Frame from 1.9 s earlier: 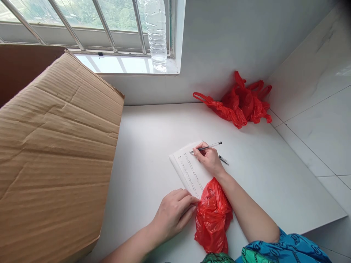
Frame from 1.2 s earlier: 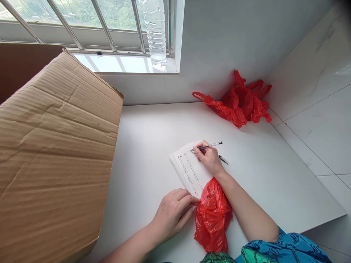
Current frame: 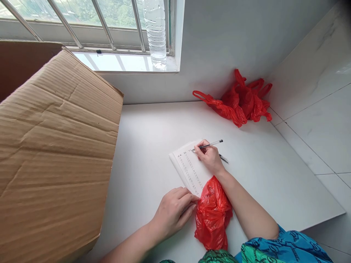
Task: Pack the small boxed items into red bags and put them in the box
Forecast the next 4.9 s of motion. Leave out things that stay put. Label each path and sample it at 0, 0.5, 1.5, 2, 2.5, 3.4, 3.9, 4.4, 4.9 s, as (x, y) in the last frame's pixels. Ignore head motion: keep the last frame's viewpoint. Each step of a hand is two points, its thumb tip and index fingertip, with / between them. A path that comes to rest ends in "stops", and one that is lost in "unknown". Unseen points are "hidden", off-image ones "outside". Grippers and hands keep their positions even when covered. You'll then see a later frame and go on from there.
black pen: (208, 145) (208, 145) (246, 163) (233, 160) (257, 165) (241, 154) (240, 148) (237, 158) (242, 161)
black pen cap: (224, 159) (224, 159) (224, 159) (223, 156) (265, 153) (240, 149) (240, 146) (228, 152) (231, 155)
white paper notebook: (191, 166) (191, 166) (191, 166) (191, 166) (191, 166) (191, 166) (191, 166) (191, 166) (200, 173)
knotted red plastic bag: (213, 213) (213, 213) (213, 213) (213, 213) (213, 213) (223, 208) (147, 261) (146, 235) (145, 225)
left hand: (192, 204)/(200, 202) (193, 205)/(200, 203) (194, 200)/(199, 198) (195, 201)/(199, 199) (196, 204)/(200, 202) (228, 226)/(231, 208) outside/(156, 253) (140, 251)/(141, 230) (133, 241)/(137, 224)
right hand: (195, 147)/(197, 152) (195, 147)/(197, 151) (246, 165)/(242, 156) (232, 162)/(225, 153) (266, 161)/(258, 149) (245, 149)/(234, 149) (243, 148)/(233, 148) (229, 153)/(226, 146) (211, 199)/(208, 179)

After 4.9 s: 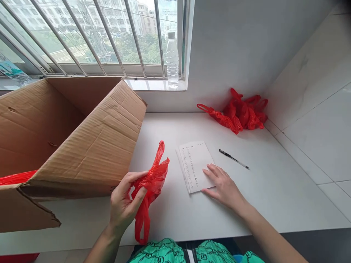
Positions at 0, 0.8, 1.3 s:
knotted red plastic bag: (151, 183) (188, 162) (189, 162)
left hand: (144, 184)/(147, 174) (177, 154)/(179, 146) (177, 160)/(180, 151)
right hand: (204, 187)/(203, 171) (207, 152)/(205, 156) unknown

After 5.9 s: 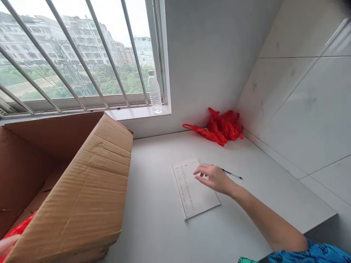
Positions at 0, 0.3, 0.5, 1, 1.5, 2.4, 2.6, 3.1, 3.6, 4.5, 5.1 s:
red plastic bag with small items: (208, 134) (205, 132) (204, 137) (194, 190) (190, 184) (195, 187) (195, 187) (200, 198) (201, 191) (198, 180) (197, 179)
right hand: (196, 175)/(193, 176) (205, 139)/(205, 137) (208, 137)/(206, 136) (196, 180)/(197, 179) (209, 169)/(209, 172) (205, 169)/(204, 164) (212, 162)/(214, 163) (201, 185)/(200, 190) unknown

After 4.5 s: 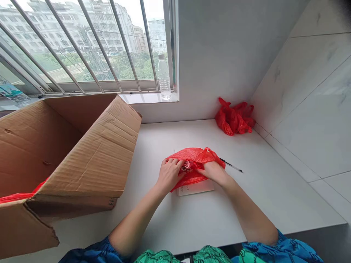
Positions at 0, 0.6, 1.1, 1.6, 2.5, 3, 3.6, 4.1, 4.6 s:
left hand: (185, 170)/(185, 163) (174, 166)/(182, 164) (184, 165)/(185, 164) (178, 166)/(179, 163) (181, 164)/(182, 162) (182, 169)/(185, 170) (183, 170)/(186, 171) (184, 171)/(187, 166) (182, 167)/(181, 171)
right hand: (198, 167)/(197, 163) (199, 155)/(199, 162) (192, 161)/(189, 168) (200, 164)/(198, 160) (189, 165)/(186, 167) (192, 165)/(193, 163) (193, 169)/(190, 165) (194, 167)/(191, 166) (190, 167)/(188, 173)

